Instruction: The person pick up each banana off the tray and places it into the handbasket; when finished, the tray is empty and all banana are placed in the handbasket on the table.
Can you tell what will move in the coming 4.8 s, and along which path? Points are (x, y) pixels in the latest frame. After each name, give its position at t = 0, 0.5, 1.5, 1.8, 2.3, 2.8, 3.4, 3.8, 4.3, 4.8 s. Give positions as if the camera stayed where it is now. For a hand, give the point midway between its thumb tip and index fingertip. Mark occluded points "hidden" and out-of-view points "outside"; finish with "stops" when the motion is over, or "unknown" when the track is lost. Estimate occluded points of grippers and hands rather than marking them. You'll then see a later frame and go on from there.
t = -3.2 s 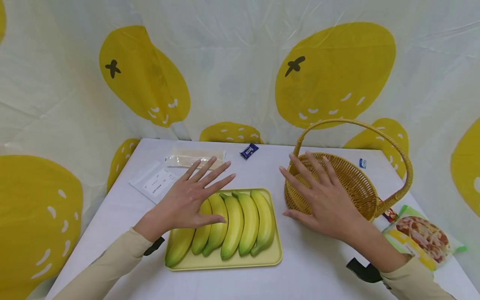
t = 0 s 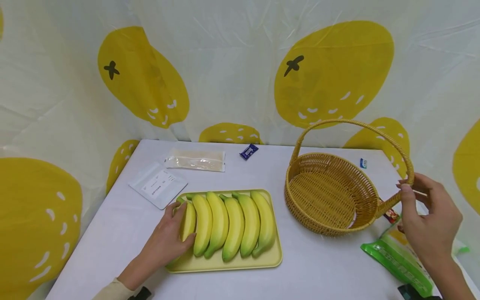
yellow banana: (187, 230) (186, 228) (179, 214) (185, 208) (203, 200) (228, 196) (257, 194) (278, 195) (300, 192) (318, 190)
left hand: (193, 218) (190, 217) (183, 208) (192, 202) (211, 193) (236, 193) (265, 190) (286, 192) (310, 189) (329, 189)

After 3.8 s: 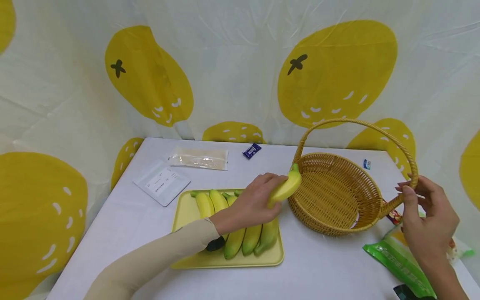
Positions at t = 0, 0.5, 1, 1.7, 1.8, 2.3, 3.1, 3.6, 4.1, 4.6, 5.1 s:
yellow banana: (280, 193) (302, 190) (321, 189) (345, 199) (347, 202) (356, 208) (350, 218) (342, 219) stops
left hand: (289, 191) (312, 188) (332, 189) (356, 200) (357, 203) (365, 212) (358, 217) (351, 203) (330, 198) (297, 198) (271, 200)

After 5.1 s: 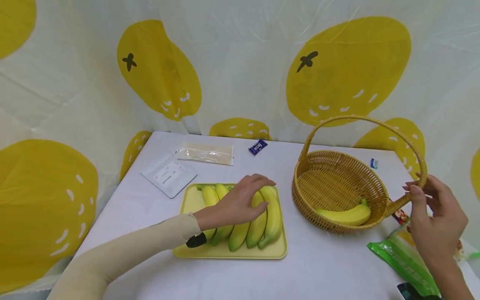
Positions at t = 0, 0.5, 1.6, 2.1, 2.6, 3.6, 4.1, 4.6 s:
yellow banana: (211, 199) (211, 199) (211, 199) (205, 213) (203, 212) (204, 206) (202, 202) (207, 196)
left hand: (277, 195) (252, 195) (224, 206) (213, 206) (208, 206) (206, 203) (205, 199) (212, 193)

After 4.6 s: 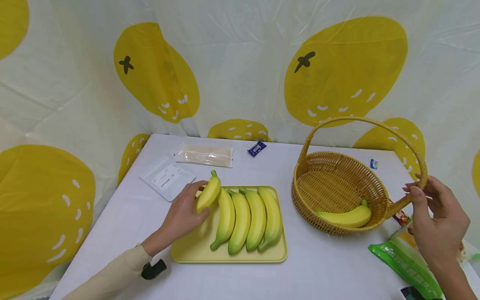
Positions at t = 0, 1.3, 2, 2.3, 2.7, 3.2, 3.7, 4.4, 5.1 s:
yellow banana: (205, 199) (250, 189) (274, 187) (289, 184) (304, 183) (321, 184) (333, 186) (345, 193) (341, 204)
left hand: (211, 196) (258, 187) (284, 186) (298, 183) (313, 183) (331, 185) (343, 188) (355, 195) (350, 204)

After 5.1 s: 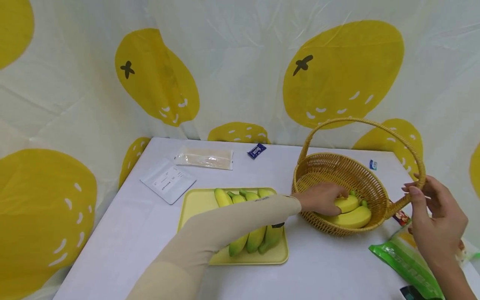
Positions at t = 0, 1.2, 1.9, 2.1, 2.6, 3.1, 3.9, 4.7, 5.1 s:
yellow banana: (223, 199) (223, 199) (223, 199) (223, 199) (226, 218) (217, 218) (212, 215) (211, 209) (217, 204)
left hand: (349, 204) (279, 187) (247, 202) (241, 206) (237, 214) (223, 217) (216, 213) (216, 207) (224, 202)

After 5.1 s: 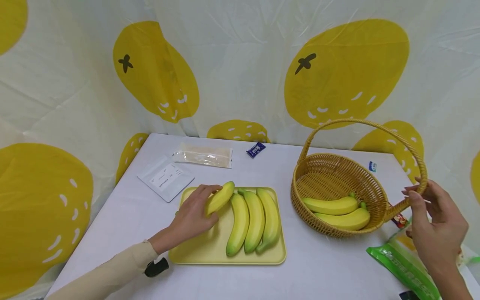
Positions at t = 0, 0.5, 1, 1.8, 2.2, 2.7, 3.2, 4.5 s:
yellow banana: (215, 203) (227, 198) (250, 192) (284, 182) (300, 176) (321, 171) (340, 172) (341, 194)
left hand: (222, 202) (233, 198) (255, 192) (293, 181) (310, 175) (332, 170) (350, 172) (347, 193)

